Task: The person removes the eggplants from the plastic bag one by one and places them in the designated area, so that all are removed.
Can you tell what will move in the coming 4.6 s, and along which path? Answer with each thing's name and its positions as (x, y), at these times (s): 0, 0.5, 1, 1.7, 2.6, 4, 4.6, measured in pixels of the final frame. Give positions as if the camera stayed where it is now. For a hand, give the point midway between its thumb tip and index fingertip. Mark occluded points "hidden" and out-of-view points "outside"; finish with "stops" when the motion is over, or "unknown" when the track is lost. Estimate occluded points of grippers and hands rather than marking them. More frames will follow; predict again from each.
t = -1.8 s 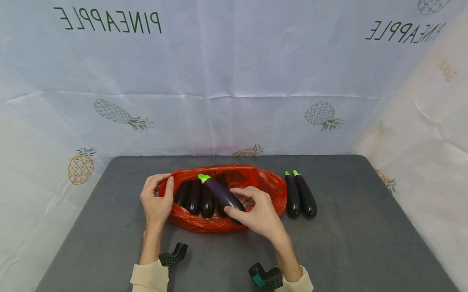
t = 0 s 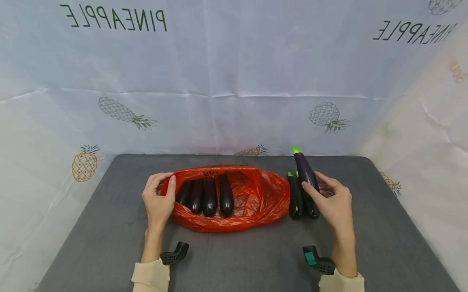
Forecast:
purple eggplant with green stem: (306, 172) (315, 176) (322, 183) (322, 190) (320, 192) stops
right hand: (311, 179) (322, 183) (331, 189) (332, 195) (330, 198) (329, 197) (332, 187)

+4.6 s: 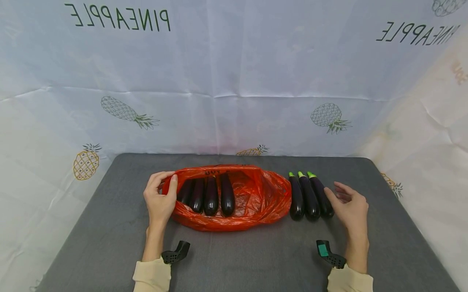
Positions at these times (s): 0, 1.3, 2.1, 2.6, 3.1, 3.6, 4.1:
right hand: (334, 188) (264, 180) (225, 186) (223, 189) (227, 188) (227, 190) (226, 195)

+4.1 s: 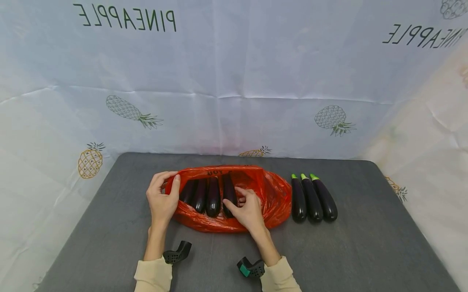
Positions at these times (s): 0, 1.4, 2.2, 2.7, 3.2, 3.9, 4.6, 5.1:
purple eggplant with green stem: (230, 195) (232, 196) (231, 194) (233, 186) (242, 180) (278, 174) (311, 173) (334, 178)
right hand: (228, 196) (234, 201) (234, 200) (237, 193) (245, 187) (282, 182) (318, 179) (344, 185)

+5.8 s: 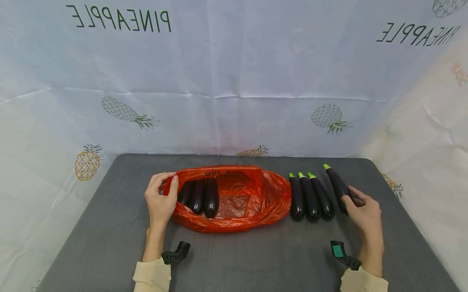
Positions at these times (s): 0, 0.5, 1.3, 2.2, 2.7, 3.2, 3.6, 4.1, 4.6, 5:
right hand: (350, 194) (347, 198) (345, 200) (342, 198) (346, 188) (334, 176) (301, 173) (264, 179) (236, 183) (222, 185)

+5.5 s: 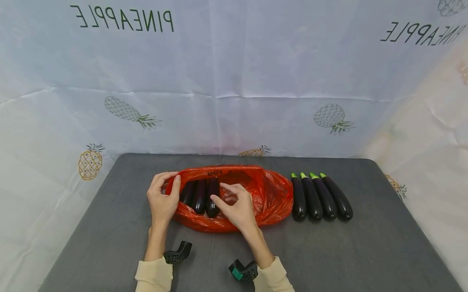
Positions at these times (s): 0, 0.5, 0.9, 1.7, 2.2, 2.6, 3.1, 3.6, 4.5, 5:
purple eggplant with green stem: (213, 197) (213, 197) (213, 197) (214, 196) (217, 196) (218, 195) (222, 193) (227, 192) (228, 195) (241, 174)
right hand: (214, 193) (212, 196) (210, 199) (212, 201) (217, 201) (215, 200) (220, 198) (227, 196) (232, 198) (246, 181)

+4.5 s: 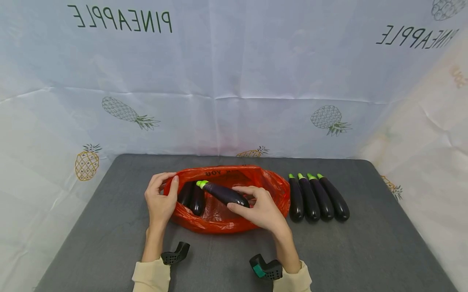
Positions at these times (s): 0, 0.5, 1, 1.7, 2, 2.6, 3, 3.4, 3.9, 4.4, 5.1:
purple eggplant with green stem: (226, 195) (239, 175) (273, 167) (329, 170) (341, 176) (348, 189) (345, 194) (346, 194) (343, 194) stops
right hand: (230, 199) (244, 182) (279, 174) (337, 177) (349, 183) (358, 196) (357, 200) (357, 199) (353, 200) stops

